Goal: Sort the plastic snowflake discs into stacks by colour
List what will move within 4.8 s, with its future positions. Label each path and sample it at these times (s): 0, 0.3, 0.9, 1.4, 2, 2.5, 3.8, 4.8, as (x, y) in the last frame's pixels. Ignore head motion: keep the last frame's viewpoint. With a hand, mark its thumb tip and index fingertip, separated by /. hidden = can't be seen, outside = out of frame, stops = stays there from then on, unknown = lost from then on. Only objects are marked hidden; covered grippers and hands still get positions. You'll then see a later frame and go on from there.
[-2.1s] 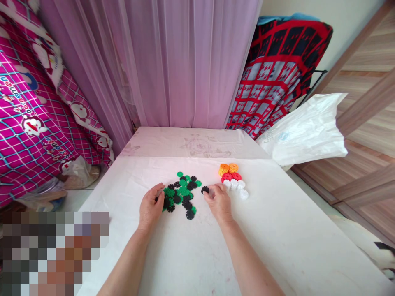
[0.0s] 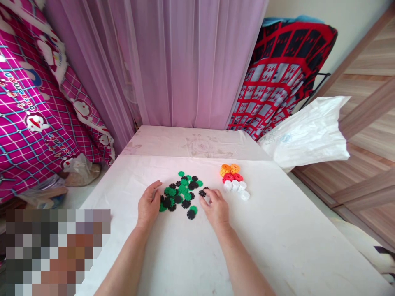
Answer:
black snowflake disc: (191, 215) (191, 215) (191, 215) (191, 215) (192, 211) (194, 209) (207, 190) (207, 190)
left hand: (157, 190)/(160, 183) (145, 189)/(149, 182) (152, 189)/(147, 180) stops
right hand: (202, 195)/(202, 191) (211, 190)/(211, 188) (208, 193)/(208, 190) (199, 208)/(197, 207) (192, 214)/(189, 206) (193, 213)/(192, 204) (207, 190)/(208, 189) (208, 196)/(208, 190)

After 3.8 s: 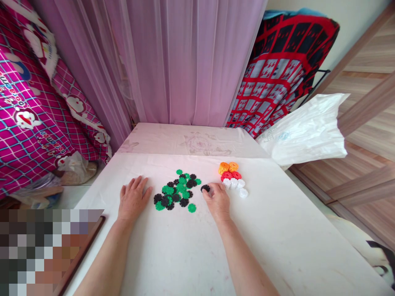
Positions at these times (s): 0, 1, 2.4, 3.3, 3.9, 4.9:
black snowflake disc: (189, 194) (189, 194) (190, 195) (207, 187) stops
right hand: (205, 188)/(206, 187) (206, 194)/(206, 188) (191, 199)/(189, 193) (206, 188)/(207, 186) (206, 189)/(207, 186) (204, 191)/(206, 189)

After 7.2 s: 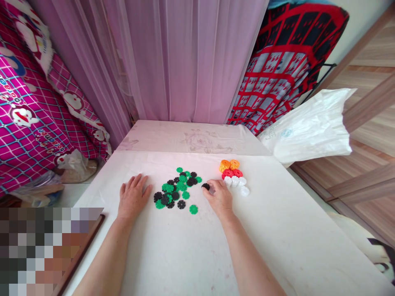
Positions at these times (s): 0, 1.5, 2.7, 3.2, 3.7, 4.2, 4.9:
black snowflake disc: (181, 204) (182, 207) (206, 186) stops
right hand: (205, 188)/(206, 184) (182, 209)/(182, 205) (206, 189)/(207, 186) (206, 188)/(207, 187) (206, 189)/(207, 188) (206, 189)/(207, 186) (176, 201)/(176, 195)

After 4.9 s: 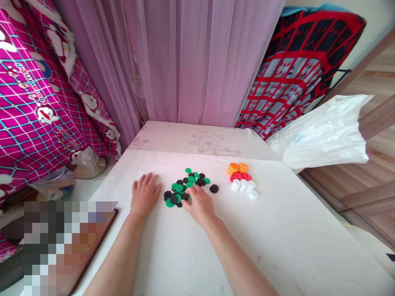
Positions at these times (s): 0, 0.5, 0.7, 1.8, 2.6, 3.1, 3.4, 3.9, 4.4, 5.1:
black snowflake disc: (185, 197) (222, 184) (216, 187) hidden (213, 190) hidden hidden hidden hidden hidden
black snowflake disc: (202, 182) (202, 182) (202, 182) (202, 182) (217, 185) (214, 188) stops
black snowflake disc: (202, 176) (202, 176) (202, 176) (202, 176) (202, 176) (202, 176) (202, 176) (202, 177) (207, 175) (214, 172)
right hand: (185, 200)/(185, 195) (220, 186)/(222, 183) (216, 189)/(217, 186) (203, 185)/(202, 180) (216, 189)/(216, 185) (217, 188)/(215, 180) (208, 177)/(206, 173) (203, 180)/(202, 177) (206, 179)/(205, 176) (214, 177)/(211, 174)

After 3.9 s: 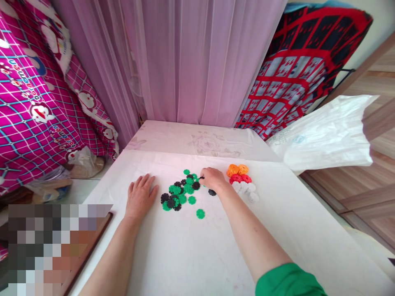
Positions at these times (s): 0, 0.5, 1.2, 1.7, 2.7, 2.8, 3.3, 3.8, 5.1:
black snowflake disc: (201, 178) (206, 177) (213, 174) (215, 188) hidden hidden hidden hidden hidden
black snowflake disc: (196, 186) (196, 186) (196, 186) (196, 186) (197, 186) (196, 186) (205, 183) (216, 188) (212, 192)
black snowflake disc: hidden hidden hidden hidden hidden hidden (201, 187) (201, 187) (207, 182)
right hand: (202, 182)/(200, 179) (205, 181)/(204, 177) (213, 179)/(210, 176) (216, 191)/(214, 180) (197, 190)/(196, 185) (197, 190)/(196, 185) (207, 188)/(205, 182) (218, 192)/(217, 187) (209, 186)/(208, 182)

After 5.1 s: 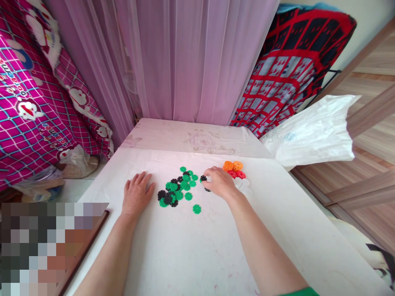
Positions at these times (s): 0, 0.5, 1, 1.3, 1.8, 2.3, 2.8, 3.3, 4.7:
black snowflake disc: (203, 178) (211, 185) stops
right hand: (204, 182)/(204, 179) (212, 187)/(211, 185) (236, 179)/(233, 175) (219, 188)/(221, 182) (220, 188)/(223, 185) (215, 186)/(212, 180) (220, 188)/(215, 184) (223, 189)/(218, 183) (208, 190)/(213, 176)

